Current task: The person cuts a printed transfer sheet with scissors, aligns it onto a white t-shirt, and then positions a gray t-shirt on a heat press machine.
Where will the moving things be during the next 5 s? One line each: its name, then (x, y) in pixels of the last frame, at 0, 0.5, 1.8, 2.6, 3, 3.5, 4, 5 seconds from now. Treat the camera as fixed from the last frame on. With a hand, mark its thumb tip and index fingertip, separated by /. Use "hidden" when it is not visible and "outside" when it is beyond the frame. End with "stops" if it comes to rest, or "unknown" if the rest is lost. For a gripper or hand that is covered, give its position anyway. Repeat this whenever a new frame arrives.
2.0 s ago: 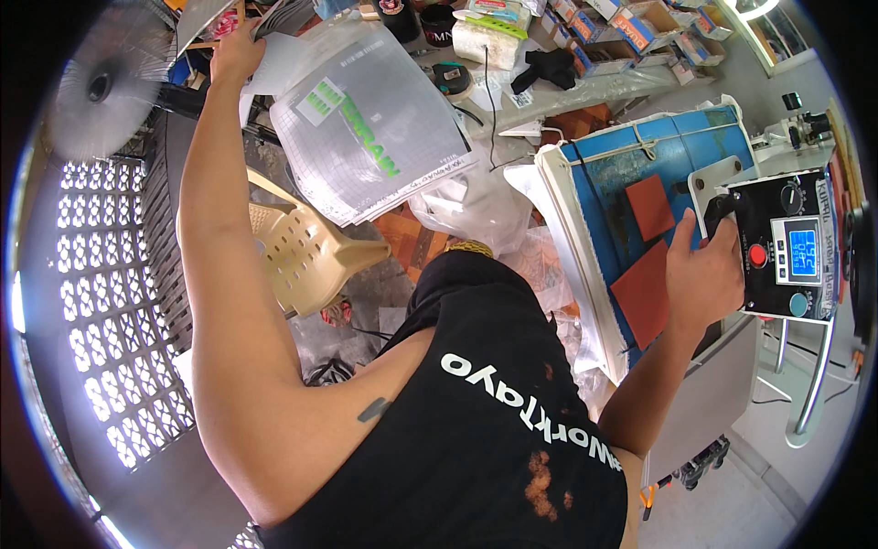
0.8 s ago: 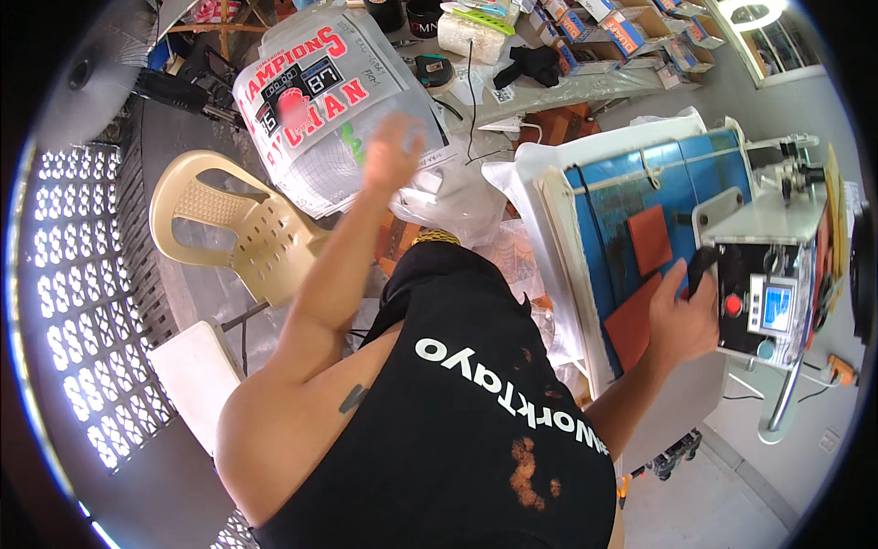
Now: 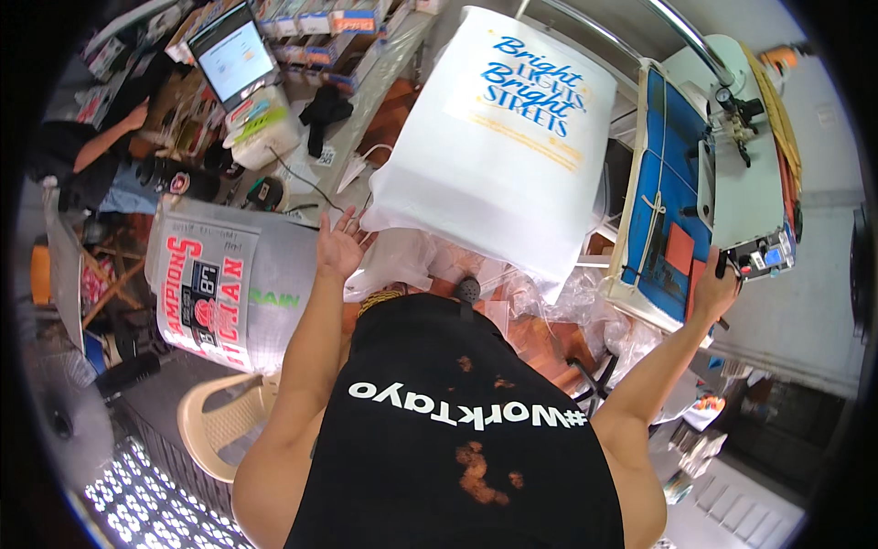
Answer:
Champions printed transfer sheet: (204, 292) (204, 292) (204, 292) (204, 292) (180, 294) (204, 283) (206, 272) (206, 272)
white t-shirt with blue print: (497, 151) (479, 140) outside outside outside outside hidden hidden
gray t-shirt: hidden hidden hidden hidden (223, 281) (306, 306) (474, 369) (479, 267)
left hand: (332, 214)/(359, 212) (341, 206)/(351, 208) outside (295, 350)/(262, 349) (193, 311)/(191, 302) (230, 292)/(227, 286) (461, 357)/(465, 347) (355, 230)/(351, 220)
right hand: (713, 251)/(719, 265) (549, 259)/(550, 260) (293, 542)/(293, 538) (439, 321)/(441, 316) (292, 287)/(300, 291) (316, 283)/(335, 275) (486, 364)/(487, 343) (599, 321)/(602, 317)

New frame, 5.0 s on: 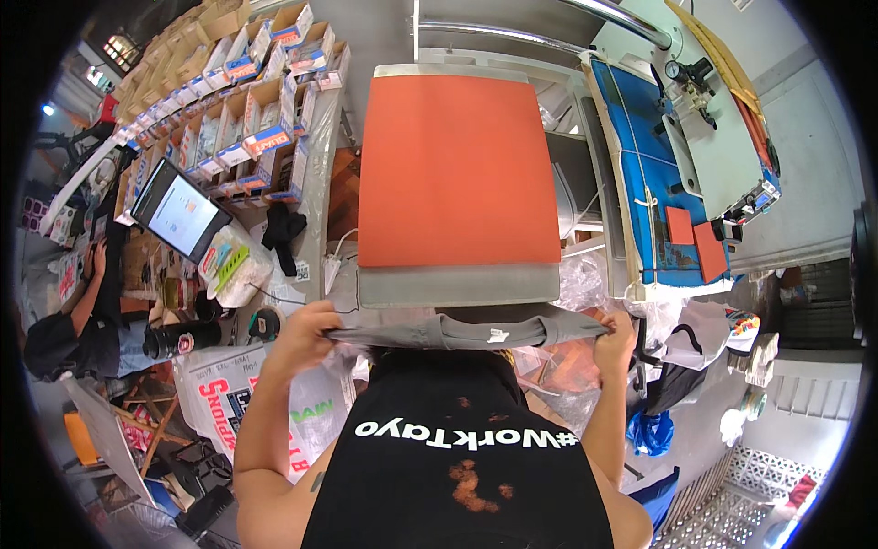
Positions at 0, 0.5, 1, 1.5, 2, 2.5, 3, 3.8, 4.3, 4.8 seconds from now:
gray t-shirt: (469, 334) (462, 192) (453, 215) (456, 237) (452, 237) (459, 219) (456, 230) (456, 237) stops
small red rubber pad: (679, 225) (679, 225) (679, 225) (679, 225) (677, 226) (589, 219) (393, 149) hidden hidden hidden
left hand: (345, 344)/(339, 337) (321, 146)/(305, 135) (321, 221)/(327, 224) (325, 269)/(334, 280) (314, 254)/(321, 264) (379, 215)/(378, 205) (371, 149)/(383, 135) (437, 157)/(432, 151) (434, 161)/(426, 158) (426, 162)/(434, 156)
right hand: (607, 327)/(607, 323) (575, 154)/(587, 139) (581, 234)/(568, 231) (568, 290)/(570, 288) (668, 228)/(697, 229) (595, 235)/(603, 227) (479, 155)/(485, 146) (474, 161)/(473, 157) (478, 160)/(476, 158) (476, 159)/(483, 157)

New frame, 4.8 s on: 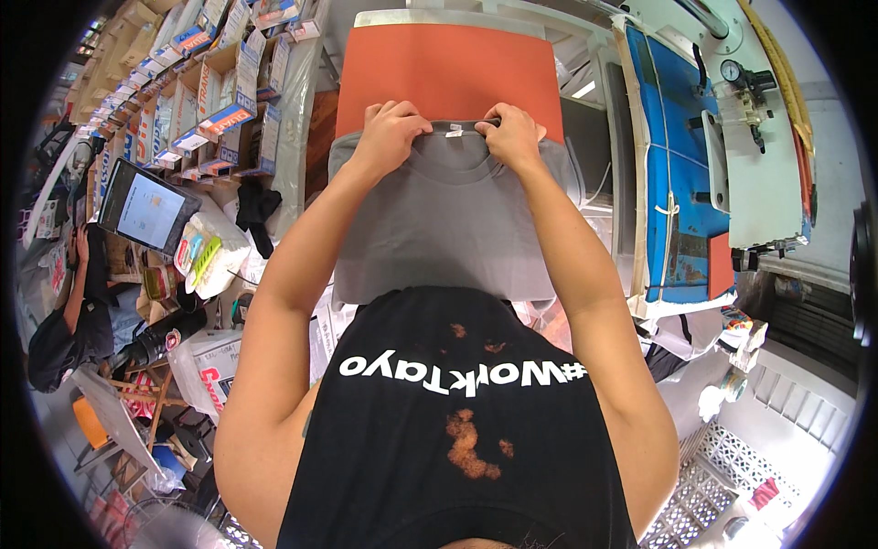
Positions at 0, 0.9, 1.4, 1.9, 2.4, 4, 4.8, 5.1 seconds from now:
left hand: (418, 130)/(428, 124) (421, 129)/(428, 124) (394, 130)/(400, 121) (143, 134)/(145, 130) (151, 129)/(155, 125) (128, 131)/(125, 120) (166, 106)/(164, 100) (173, 122)/(181, 108)
right hand: (478, 128)/(487, 125) (482, 129)/(487, 118) (436, 155)/(454, 129) (441, 158)/(460, 134) (442, 158)/(460, 134) (439, 157)/(459, 134) (427, 202)/(432, 200) (419, 199)/(427, 195)

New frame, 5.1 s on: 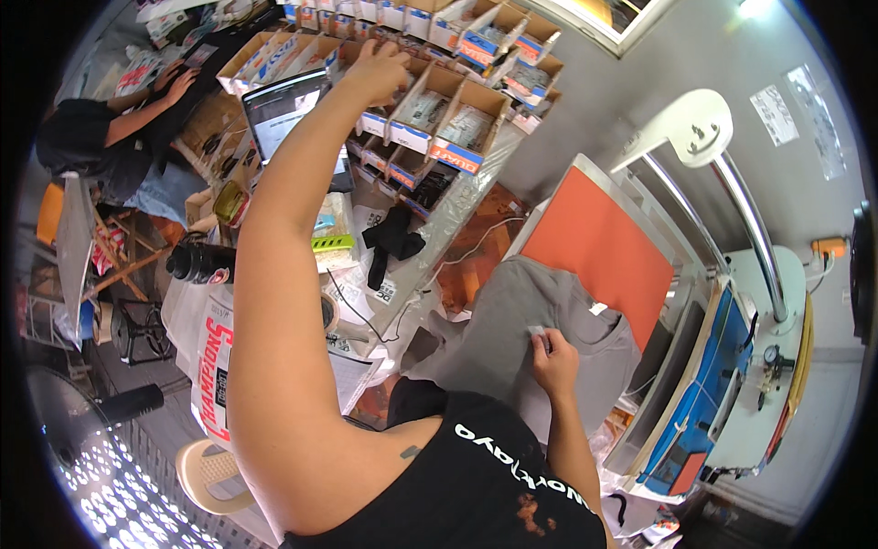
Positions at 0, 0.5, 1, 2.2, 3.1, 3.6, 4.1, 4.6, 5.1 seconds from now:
small neck label transfer: (538, 334) (536, 335) (560, 341) (566, 315) (569, 315) (577, 315) stops
left hand: (381, 93)/(396, 89) (390, 86)/(385, 79) (387, 42)/(373, 35) (561, 318)/(571, 299) (558, 333)/(558, 325) (557, 333)/(572, 320) unknown
right hand: (537, 338)/(541, 338) (536, 338)/(540, 337) (549, 349)/(550, 343) (580, 342)/(586, 334) (579, 343)/(584, 343) (572, 341)/(581, 328) stops

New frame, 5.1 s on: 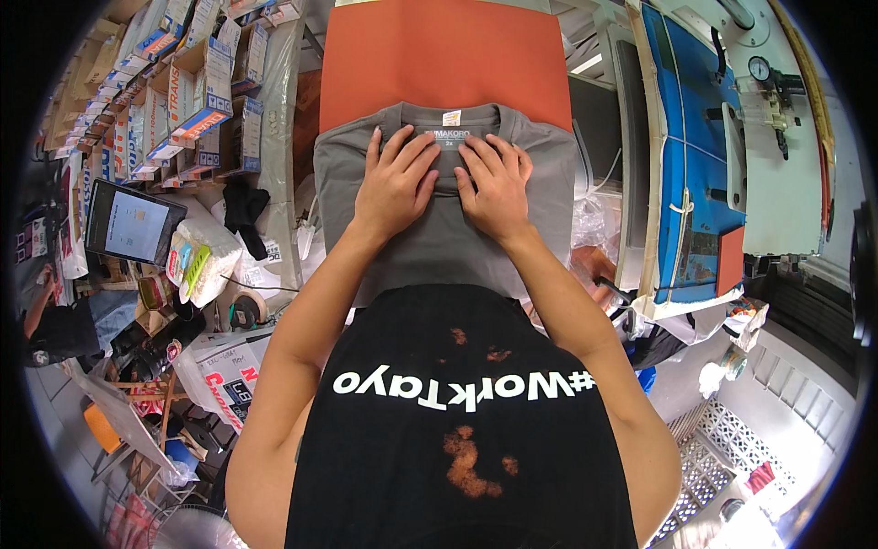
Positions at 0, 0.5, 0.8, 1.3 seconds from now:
right hand: (459, 171)/(464, 150) (460, 171)/(464, 151) (464, 160)/(465, 148) (761, 259)/(761, 261)

